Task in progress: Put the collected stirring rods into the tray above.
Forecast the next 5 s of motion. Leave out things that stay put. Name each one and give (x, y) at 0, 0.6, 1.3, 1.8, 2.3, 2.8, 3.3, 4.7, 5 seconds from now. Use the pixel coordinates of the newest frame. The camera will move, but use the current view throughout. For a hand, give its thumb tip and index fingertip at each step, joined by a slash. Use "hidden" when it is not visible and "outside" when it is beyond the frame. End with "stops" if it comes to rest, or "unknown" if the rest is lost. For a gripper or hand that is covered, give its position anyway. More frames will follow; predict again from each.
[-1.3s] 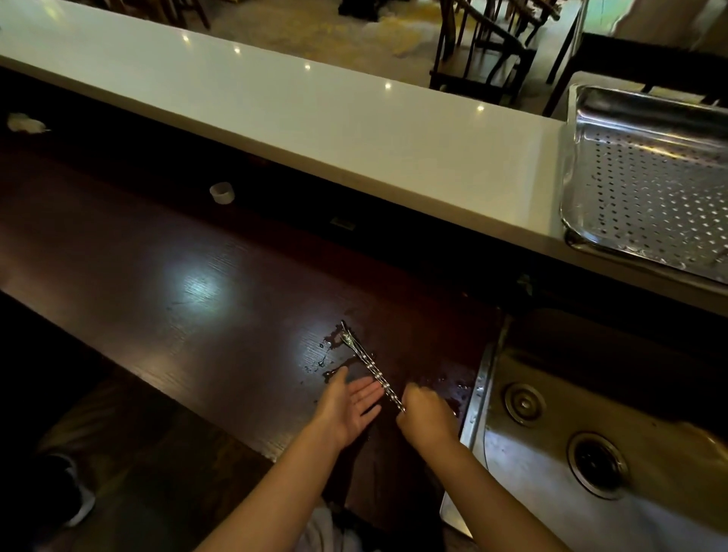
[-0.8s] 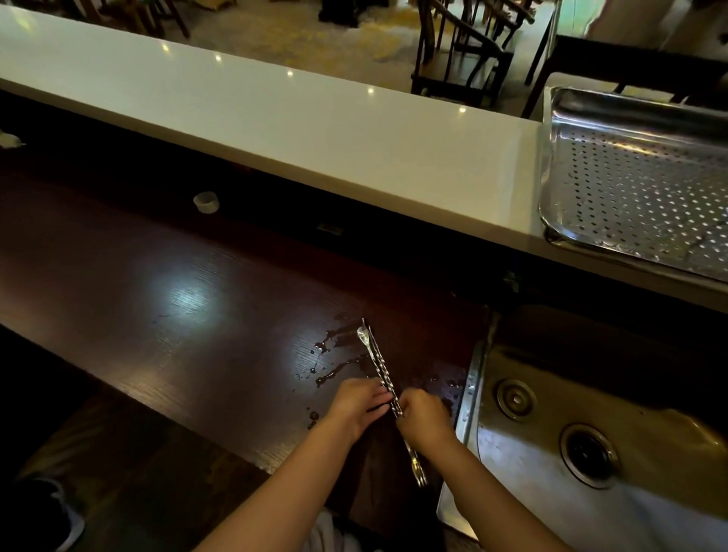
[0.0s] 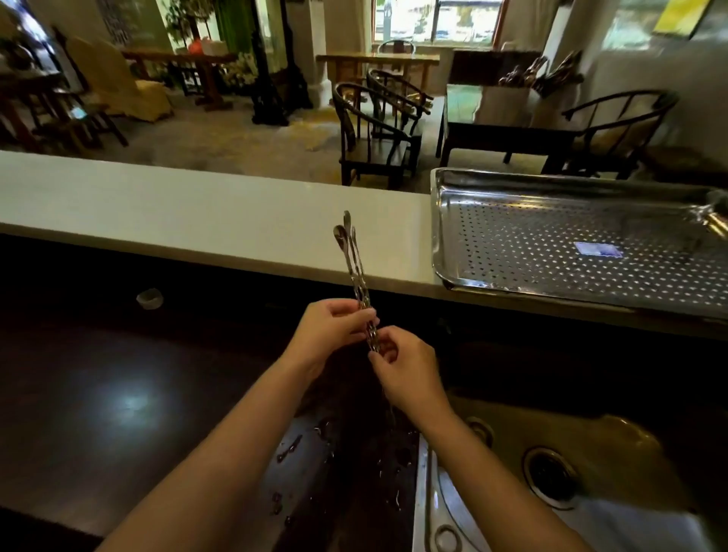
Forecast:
twisted metal stirring rod: (367, 319) (510, 243) (561, 210) (532, 250) (534, 250) (538, 244) stops
twisted metal stirring rod: (367, 315) (501, 226) (513, 197) (517, 196) (516, 200) (540, 202) (600, 207) (598, 259) (599, 261)
twisted metal stirring rod: (367, 315) (505, 226) (518, 196) (522, 194) (520, 198) (545, 201) (601, 203) stops
left hand: (375, 313)/(378, 311) (509, 221)/(522, 219) (523, 184)/(529, 182) (529, 180)/(528, 179) (527, 181)/(527, 181) (550, 183)/(552, 186) (610, 190)/(604, 195) (592, 181)/(583, 183) (590, 184)/(597, 183)
right hand: (370, 351)/(365, 340) (509, 257)/(507, 255) (558, 217)/(563, 217) (540, 242)/(540, 242) (550, 239)/(548, 242) (566, 212)/(562, 213) (607, 221)/(615, 222) (609, 259)/(610, 258) (613, 257)/(612, 257)

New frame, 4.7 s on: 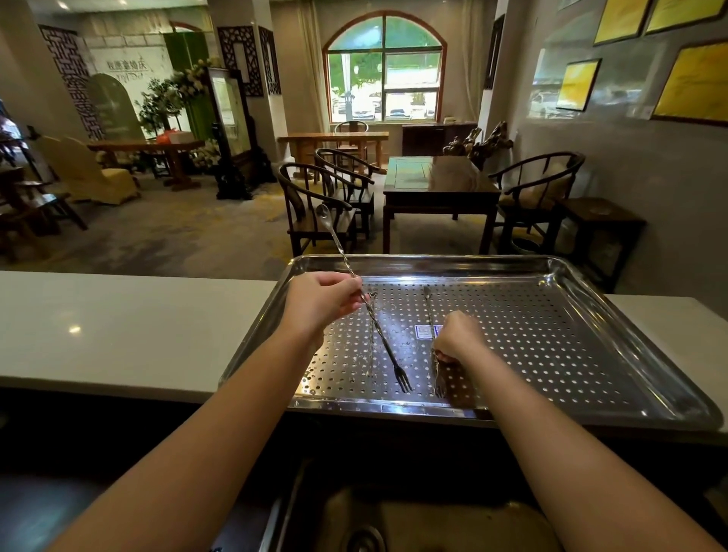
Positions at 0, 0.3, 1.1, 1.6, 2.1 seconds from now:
twisted metal stirring rod: (433, 341) (434, 343) (438, 323) stops
twisted metal stirring rod: (365, 300) (366, 303) (487, 292) (507, 331) (501, 344)
left hand: (358, 283)/(360, 282) (358, 285)/(363, 285) (484, 271)/(483, 273) (504, 311)/(502, 316) (498, 323)/(488, 325)
right hand: (441, 342)/(442, 340) (446, 340)/(442, 340) (489, 313)/(491, 319) (520, 341)/(520, 348) (515, 345)/(517, 349)

